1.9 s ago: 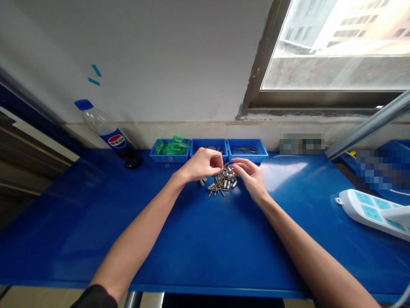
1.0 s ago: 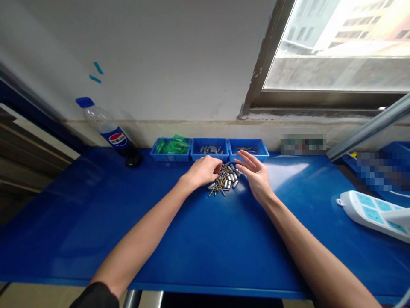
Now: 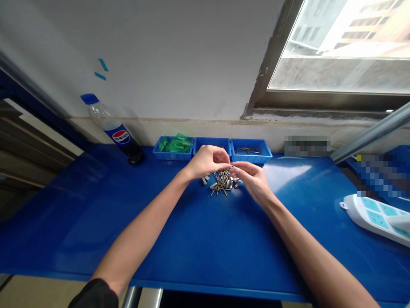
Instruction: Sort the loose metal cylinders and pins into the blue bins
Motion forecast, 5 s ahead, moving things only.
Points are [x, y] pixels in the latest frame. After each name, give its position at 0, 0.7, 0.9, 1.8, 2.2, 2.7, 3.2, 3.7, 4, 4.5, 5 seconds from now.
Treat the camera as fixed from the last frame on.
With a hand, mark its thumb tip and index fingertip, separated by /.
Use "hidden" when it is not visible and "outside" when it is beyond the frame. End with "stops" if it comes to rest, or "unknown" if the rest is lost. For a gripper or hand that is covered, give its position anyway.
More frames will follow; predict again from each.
left hand: [233, 169]/[230, 166] [218, 174]/[222, 173] [217, 172]/[223, 171] [229, 171]/[227, 169] [219, 174]/[222, 171] [215, 173]/[221, 173] [215, 175]/[221, 176] [226, 164]/[233, 160] [229, 165]/[231, 160] [221, 165]/[223, 165] [217, 172]/[222, 173]
right hand: [235, 169]/[232, 165] [248, 160]/[245, 153] [247, 161]/[243, 157] [233, 170]/[233, 167] [244, 162]/[247, 153] [244, 162]/[243, 157] [243, 163]/[242, 158] [240, 164]/[237, 159] [235, 168]/[234, 166] [242, 163]/[243, 156] [242, 163]/[241, 157]

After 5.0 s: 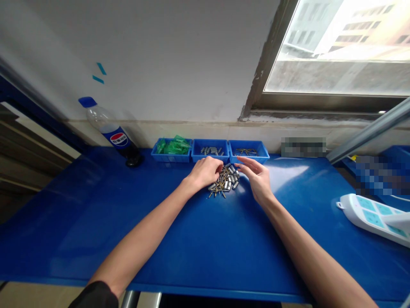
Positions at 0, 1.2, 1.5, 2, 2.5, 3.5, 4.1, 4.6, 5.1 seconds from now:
thin metal pin: hidden hidden hidden hidden hidden [222, 166] [230, 168] hidden hidden
left hand: [215, 174]/[220, 175] [217, 170]/[220, 170] [216, 173]/[220, 173] [219, 169]/[222, 170] [232, 171]/[228, 169] [218, 168]/[223, 167] [231, 169]/[226, 169] [223, 169]/[224, 170] [217, 171]/[223, 171]
right hand: [239, 165]/[239, 158] [241, 164]/[241, 155] [241, 164]/[240, 155] [241, 165]/[238, 159] [232, 172]/[230, 169] [240, 164]/[239, 159] [232, 170]/[230, 167] [239, 165]/[240, 158] [242, 165]/[241, 157]

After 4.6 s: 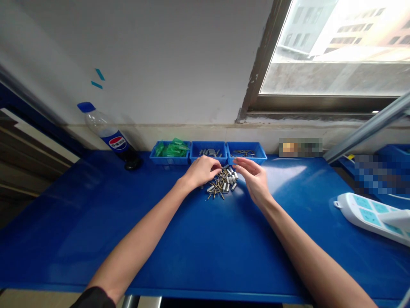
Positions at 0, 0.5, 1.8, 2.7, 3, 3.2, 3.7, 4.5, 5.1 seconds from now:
left hand: [221, 171]/[222, 172] [216, 173]/[221, 173] [221, 170]/[222, 171] [214, 173]/[222, 169] [219, 171]/[225, 169] [226, 171]/[225, 170] [229, 173]/[225, 171] [214, 175]/[219, 177] [211, 177]/[219, 177]
right hand: [237, 167]/[238, 160] [239, 166]/[239, 159] [232, 171]/[231, 169] [238, 166]/[237, 163] [237, 167]/[235, 164] [234, 168]/[232, 166] [230, 172]/[229, 169] [238, 167]/[238, 159] [237, 167]/[236, 161]

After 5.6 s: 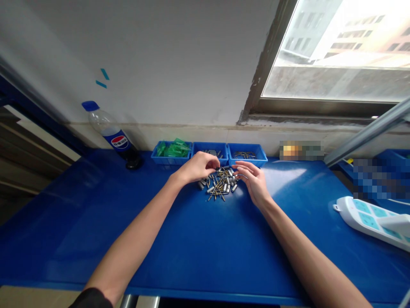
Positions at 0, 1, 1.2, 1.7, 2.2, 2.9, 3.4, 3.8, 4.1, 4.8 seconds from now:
thin metal pin: hidden hidden hidden hidden hidden hidden [219, 171] [227, 170] [232, 171] hidden
left hand: [215, 171]/[219, 170] [213, 176]/[218, 176] [211, 176]/[219, 176] [225, 168]/[225, 167] [228, 174]/[228, 169] [213, 177]/[217, 177] [216, 171]/[220, 172] [226, 171]/[224, 170] [216, 169]/[219, 170] [212, 170]/[217, 170]
right hand: [238, 168]/[236, 164] [237, 169]/[238, 158] [237, 168]/[237, 160] [234, 170]/[232, 165] [231, 173]/[229, 170] [236, 169]/[237, 159] [238, 168]/[237, 163] [233, 172]/[231, 168] [233, 171]/[234, 166] [238, 168]/[239, 158]

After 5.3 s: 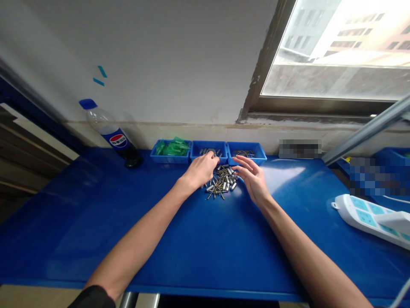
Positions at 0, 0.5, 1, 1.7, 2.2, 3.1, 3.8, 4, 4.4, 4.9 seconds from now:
left hand: [211, 166]/[218, 165] [230, 172]/[228, 170] [220, 173]/[222, 170] [216, 171]/[223, 167] [232, 172]/[222, 170] [214, 171]/[218, 171] [225, 168]/[226, 166] [231, 171]/[227, 170] [230, 169]/[229, 168] [217, 173]/[221, 171]
right hand: [237, 167]/[237, 158] [232, 171]/[230, 168] [235, 167]/[235, 159] [236, 167]/[235, 159] [231, 171]/[230, 167] [234, 169]/[236, 155] [235, 168]/[233, 161] [233, 169]/[230, 166] [232, 170]/[231, 167] [233, 169]/[233, 160]

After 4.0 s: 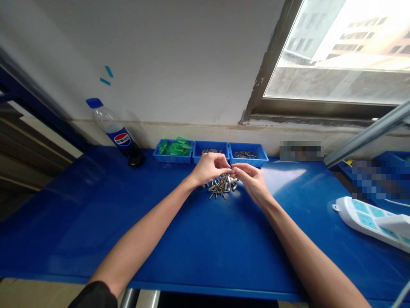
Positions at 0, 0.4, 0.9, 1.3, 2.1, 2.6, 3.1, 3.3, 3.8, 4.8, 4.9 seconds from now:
left hand: [233, 171]/[229, 170] [233, 169]/[231, 168] [219, 173]/[223, 171] [214, 169]/[219, 166] [223, 176]/[224, 171] [208, 176]/[212, 177] [219, 170]/[226, 171] [225, 167]/[231, 167] [226, 172]/[225, 172] [214, 177]/[222, 177] [214, 176]/[223, 175]
right hand: [235, 170]/[232, 166] [234, 171]/[233, 167] [235, 169]/[235, 161] [237, 168]/[238, 155] [231, 174]/[229, 172] [239, 167]/[242, 153] [239, 166]/[239, 156] [236, 168]/[235, 161] [234, 170]/[233, 169] [240, 165]/[236, 161] [241, 165]/[236, 161]

